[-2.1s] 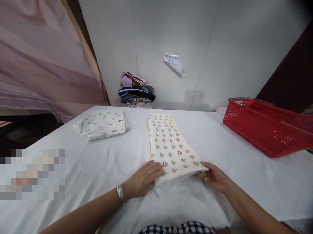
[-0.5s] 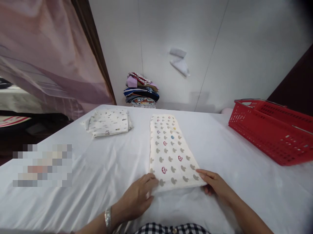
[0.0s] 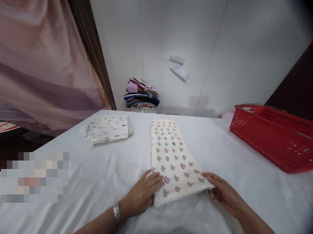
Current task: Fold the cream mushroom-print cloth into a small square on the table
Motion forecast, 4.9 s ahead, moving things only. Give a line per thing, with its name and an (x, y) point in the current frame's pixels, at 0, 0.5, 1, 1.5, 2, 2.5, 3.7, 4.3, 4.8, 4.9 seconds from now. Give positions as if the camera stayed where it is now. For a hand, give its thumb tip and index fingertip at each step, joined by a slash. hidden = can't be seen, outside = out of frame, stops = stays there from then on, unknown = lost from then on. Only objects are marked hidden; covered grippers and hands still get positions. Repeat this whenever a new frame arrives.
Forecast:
cream mushroom-print cloth: (172, 159) (169, 148) (167, 131) (167, 133) (166, 132) (164, 130) (161, 161) stops
left hand: (150, 193)/(165, 183) (151, 170)/(159, 160) (152, 115)/(154, 120) (157, 123)/(154, 123) (155, 122)/(150, 120) (154, 131)/(148, 129) (142, 149)/(140, 145) stops
right hand: (207, 176)/(202, 176) (206, 155)/(199, 151) (177, 116)/(177, 117) (177, 127)/(179, 129) (175, 126)/(177, 127) (181, 131)/(181, 131) (190, 163)/(188, 160) (173, 146)/(175, 145) (172, 147)/(175, 144) (171, 146)/(173, 143)

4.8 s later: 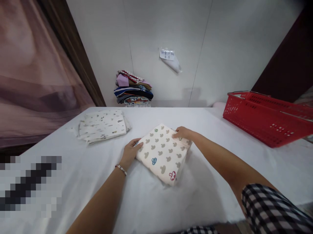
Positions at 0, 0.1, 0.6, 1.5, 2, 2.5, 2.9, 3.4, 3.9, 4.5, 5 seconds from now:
cream mushroom-print cloth: (164, 153) (163, 153) (162, 153) (165, 149) (164, 149) (168, 145) (168, 145) (168, 145) (170, 145) (169, 146) (167, 145)
left hand: (143, 143)/(141, 140) (143, 143)/(141, 140) (143, 143)/(141, 140) (144, 142)/(142, 139) (144, 142)/(142, 139) (149, 129)/(146, 128) (162, 165)/(155, 148) (166, 162)/(160, 149) (160, 164)/(158, 149) (160, 166)/(163, 154) (166, 159)/(171, 153)
right hand: (173, 137)/(175, 134) (172, 137)/(173, 133) (169, 143)/(166, 141) (177, 132)/(176, 129) (179, 136)/(180, 135) (188, 137)/(188, 140) (198, 143)/(196, 139) (195, 154)/(185, 144) (194, 147)/(187, 139) (195, 144)/(187, 137) (193, 147)/(187, 143)

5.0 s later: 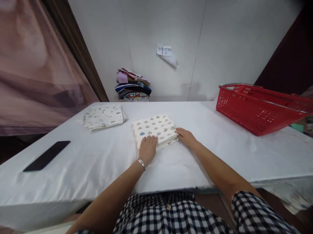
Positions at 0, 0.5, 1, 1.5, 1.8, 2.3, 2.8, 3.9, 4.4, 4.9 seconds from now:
cream mushroom-print cloth: (155, 132) (156, 131) (157, 132) (157, 134) (157, 135) (158, 137) (162, 125) (161, 121) stops
left hand: (153, 142)/(158, 138) (153, 143)/(158, 138) (145, 148)/(151, 141) (145, 133)/(143, 129) (145, 136)/(145, 132) (140, 124)/(136, 125) unknown
right hand: (179, 134)/(174, 131) (178, 129)/(178, 132) (177, 134)/(177, 134) (170, 126)/(174, 127) (173, 126)/(175, 130) (167, 122)/(169, 123) (174, 116)/(179, 114) (155, 124)/(154, 121) (155, 123)/(154, 120) (153, 128)/(152, 122)

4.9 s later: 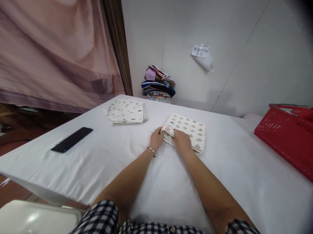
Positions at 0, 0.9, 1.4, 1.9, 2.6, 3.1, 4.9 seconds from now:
left hand: (163, 131)/(165, 128) (168, 139)/(170, 134) (163, 138)/(162, 137) (162, 135)/(160, 137) (158, 135)/(158, 132) (159, 135)/(160, 130) (160, 134)/(161, 129)
right hand: (174, 137)/(174, 130) (178, 134)/(177, 127) (176, 136)/(174, 131) (174, 138)/(172, 133) (175, 139)/(172, 135) (175, 142)/(172, 137) (196, 146)/(202, 151)

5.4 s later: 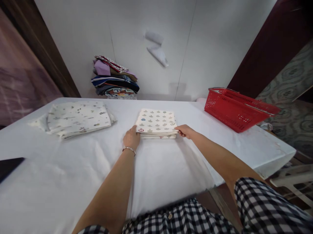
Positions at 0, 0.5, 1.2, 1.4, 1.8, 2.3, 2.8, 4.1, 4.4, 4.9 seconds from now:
cream mushroom-print cloth: (156, 124) (157, 123) (157, 124) (157, 124) (154, 126) (152, 127) (149, 127) (154, 129) stops
left hand: (137, 132)/(137, 126) (137, 132)/(137, 126) (136, 133)/(141, 125) (136, 134)/(141, 126) (131, 133)/(136, 125) (129, 130)/(132, 121) (173, 125)/(169, 123) (149, 112)/(147, 110) stops

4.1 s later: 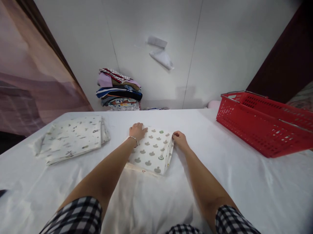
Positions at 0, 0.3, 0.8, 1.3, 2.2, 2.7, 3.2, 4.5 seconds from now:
cream mushroom-print cloth: (151, 150) (151, 150) (151, 149) (144, 149) (145, 148) (145, 148) (145, 148) (149, 150)
left hand: (146, 128)/(144, 125) (147, 129)/(144, 125) (147, 128)/(145, 125) (169, 149)/(166, 149) (165, 144)/(164, 148) (167, 147)/(166, 150) (168, 148)/(167, 148) (147, 138)/(147, 136)
right hand: (173, 136)/(172, 135) (175, 135)/(174, 136) (174, 136)/(173, 134) (176, 135)/(175, 135) (172, 144)/(173, 147) (172, 142)/(174, 144) (171, 141)/(171, 143) (169, 143)/(171, 144)

